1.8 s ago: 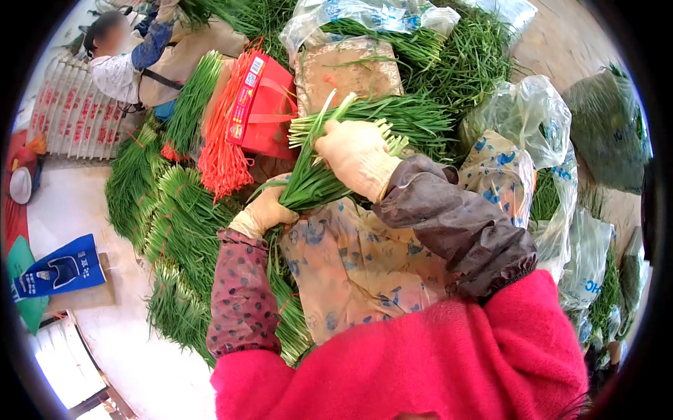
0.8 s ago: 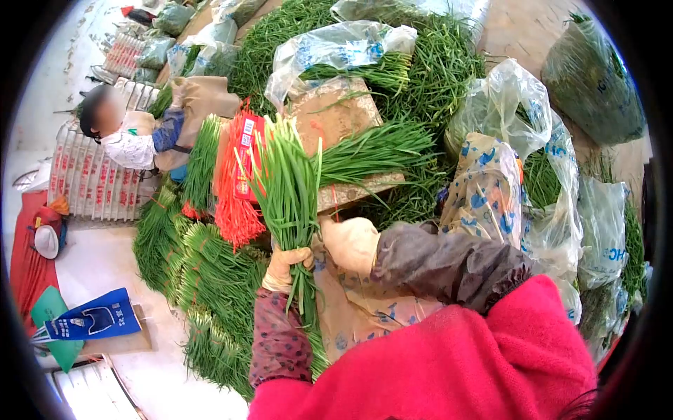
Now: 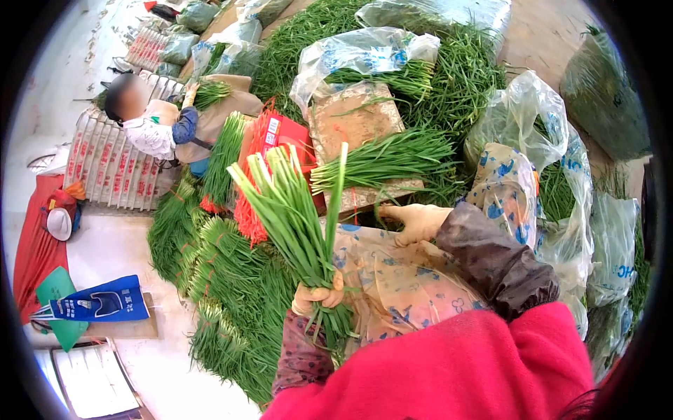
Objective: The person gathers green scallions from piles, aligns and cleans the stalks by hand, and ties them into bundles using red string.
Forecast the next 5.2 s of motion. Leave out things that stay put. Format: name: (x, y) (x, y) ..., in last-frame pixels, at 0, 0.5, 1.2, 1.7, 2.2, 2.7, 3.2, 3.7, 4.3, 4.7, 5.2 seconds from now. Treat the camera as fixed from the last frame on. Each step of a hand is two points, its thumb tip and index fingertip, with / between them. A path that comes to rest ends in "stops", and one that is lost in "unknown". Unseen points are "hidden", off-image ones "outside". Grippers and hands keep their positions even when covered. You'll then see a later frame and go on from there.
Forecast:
bunch of green scallions: (300, 226) (395, 265) (415, 261) (412, 268) (448, 166) (355, 220) (388, 188) (338, 108) (342, 165) hidden hidden
large bundle of green scallions: (381, 161) (381, 161) (381, 161) (381, 161) (381, 161) (381, 161) (381, 161) (381, 161) (366, 141) (359, 131) (355, 119)
left hand: (321, 294)/(337, 280) (370, 322)/(370, 300) (404, 290)/(403, 246) (405, 289)/(413, 262) (375, 268)/(364, 250) (405, 235)/(361, 188) (369, 216)/(351, 191) (371, 171)/(367, 163) (388, 193)/(388, 190) (349, 186)/(344, 144) (351, 191)/(348, 148)
right hand: (388, 243)/(379, 219) (397, 185)/(357, 212) (411, 181)/(381, 216) (439, 286)/(415, 208) (476, 92)/(473, 73) (331, 248)/(330, 164) (393, 223)/(396, 187) (373, 126)/(361, 94) (351, 166)/(342, 150) (362, 166)/(353, 146) (410, 100)/(416, 76)

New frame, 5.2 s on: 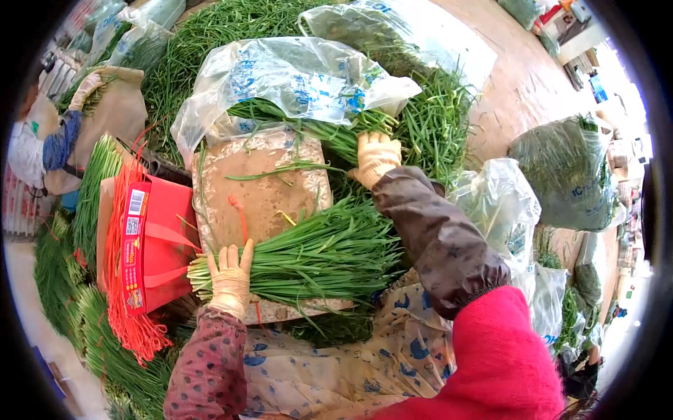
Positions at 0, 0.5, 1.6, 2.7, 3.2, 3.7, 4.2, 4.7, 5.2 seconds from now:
bunch of green scallions: (331, 131) (325, 126) (291, 133) (227, 46) (241, 63) (392, 111) (399, 389) (355, 383) (350, 405)
left hand: (252, 295)/(249, 239) (252, 306)/(242, 239) (321, 176)/(355, 168) (295, 172)/(260, 96) (289, 136)/(241, 85) (405, 305)/(412, 250) (393, 406)/(439, 340) (341, 419)/(306, 375) outside/(317, 418)
right hand: (351, 172)/(368, 136) (360, 150)/(362, 134) (359, 236)/(365, 174) (210, 191)/(197, 107) (210, 104)/(231, 73) (341, 90)/(362, 57) outside outside/(336, 392) (426, 284)/(411, 275)

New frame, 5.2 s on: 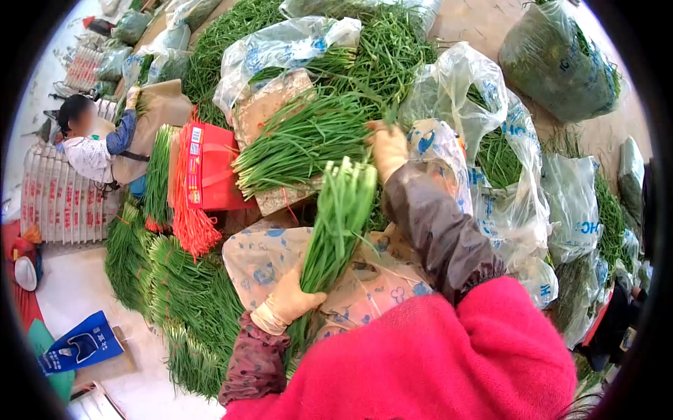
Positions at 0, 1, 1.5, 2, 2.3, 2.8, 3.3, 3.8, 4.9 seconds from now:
bunch of green scallions: (336, 229) (310, 251) (293, 254) (271, 245) (291, 258) (272, 246) (271, 245) (296, 251) (299, 238)
left hand: (320, 296)/(311, 246) (301, 313)/(295, 264) (292, 317)/(285, 281) (285, 305)/(276, 277) (287, 317)/(281, 284) (284, 303)/(279, 279) (278, 299)/(278, 274) (291, 303)/(290, 274) (297, 293)/(289, 257)
right hand: (382, 123)/(372, 122) (322, 179)/(312, 172) (390, 163)/(391, 153) (295, 222)/(298, 214) (349, 164)/(339, 156) (292, 235)/(303, 240) (347, 235)/(345, 218) (351, 183)/(354, 174) (505, 245)/(492, 289)

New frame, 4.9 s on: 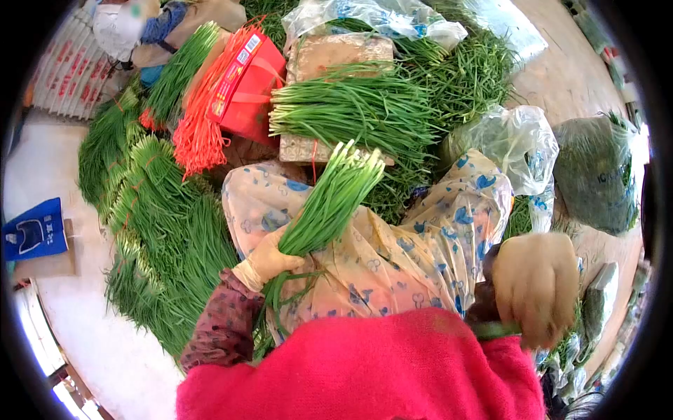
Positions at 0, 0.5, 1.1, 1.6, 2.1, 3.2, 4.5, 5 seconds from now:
bunch of green scallions: (329, 205) (355, 220) (360, 232) (361, 229) (364, 231) (365, 237) (359, 232) (351, 213)
left hand: (303, 263)/(307, 219) (313, 275)/(318, 236) (312, 273)/(334, 242) (312, 271)/(332, 244) (316, 271)/(338, 249) (311, 269)/(340, 255) (314, 273)/(326, 240) (311, 284)/(319, 251)
right hand: (574, 310)/(553, 336) (415, 159)/(389, 158) (376, 191)/(376, 189) (420, 202)/(421, 191) (429, 186)/(426, 184) (390, 208)/(388, 200) (464, 167)/(463, 164) (430, 202)/(375, 144)

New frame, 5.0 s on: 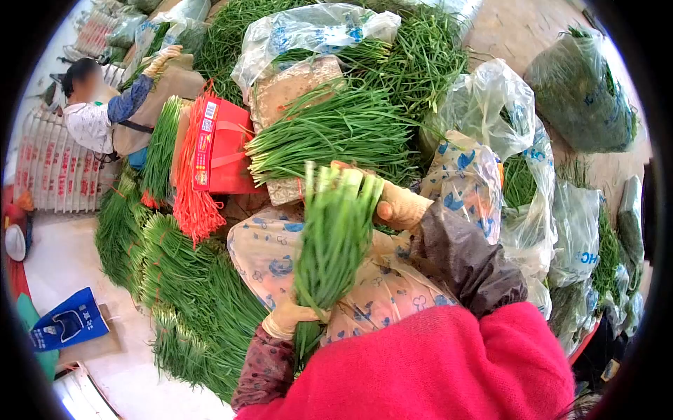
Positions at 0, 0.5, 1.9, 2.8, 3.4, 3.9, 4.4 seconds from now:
bunch of green scallions: (331, 241) (339, 259) (276, 214) hidden hidden hidden hidden
red string: (299, 189) (299, 189) (299, 189) (299, 189) (299, 189) (299, 189) (280, 127)
left hand: (319, 312)/(321, 280) (311, 292)/(288, 224) (292, 221)/(270, 190) (282, 158)/(281, 133) (281, 161)/(273, 141) (280, 152)/(280, 133) (284, 149)/(279, 135)
right hand: (388, 212)/(333, 171) (370, 220)/(331, 191) (315, 251)/(301, 191) (305, 153)/(285, 131) (255, 136)/(270, 129) (289, 112)/(293, 108) (274, 124)/(278, 124)

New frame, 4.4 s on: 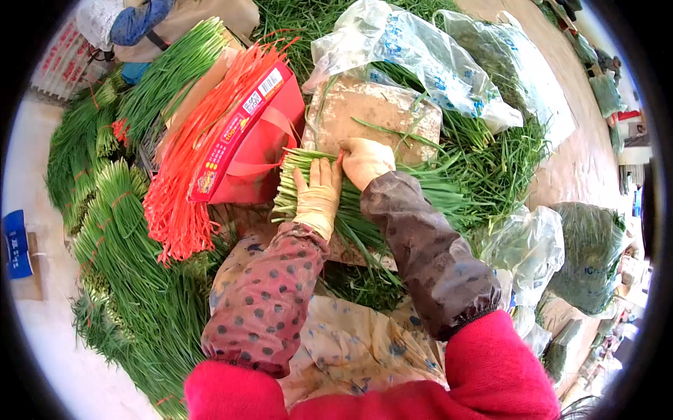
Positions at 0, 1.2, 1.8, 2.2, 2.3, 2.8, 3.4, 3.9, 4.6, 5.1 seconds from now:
large bundle of green scallions: (363, 191) (367, 197) (368, 193) (369, 193) (369, 193) (368, 197) (381, 198) (368, 212) (368, 207) (358, 211)
red string: (341, 157) (331, 166) (336, 173) (338, 173) (338, 173) (339, 180) (353, 163) (354, 217) stops
left hand: (328, 185)/(332, 163) (313, 261)/(319, 258) (336, 191)/(339, 195) (338, 187)/(339, 192) (339, 187)/(339, 192) (343, 191)/(343, 193) (346, 196)/(354, 170) (341, 215)/(355, 204) stops
right hand: (342, 155)/(343, 154) (347, 168)/(347, 161) (347, 165)/(347, 161) (350, 173)/(350, 166) (348, 176)/(347, 168) (344, 181)/(342, 174) (365, 167)/(366, 157) (378, 179)/(384, 162) (449, 223)/(454, 190) (389, 168)/(390, 164)

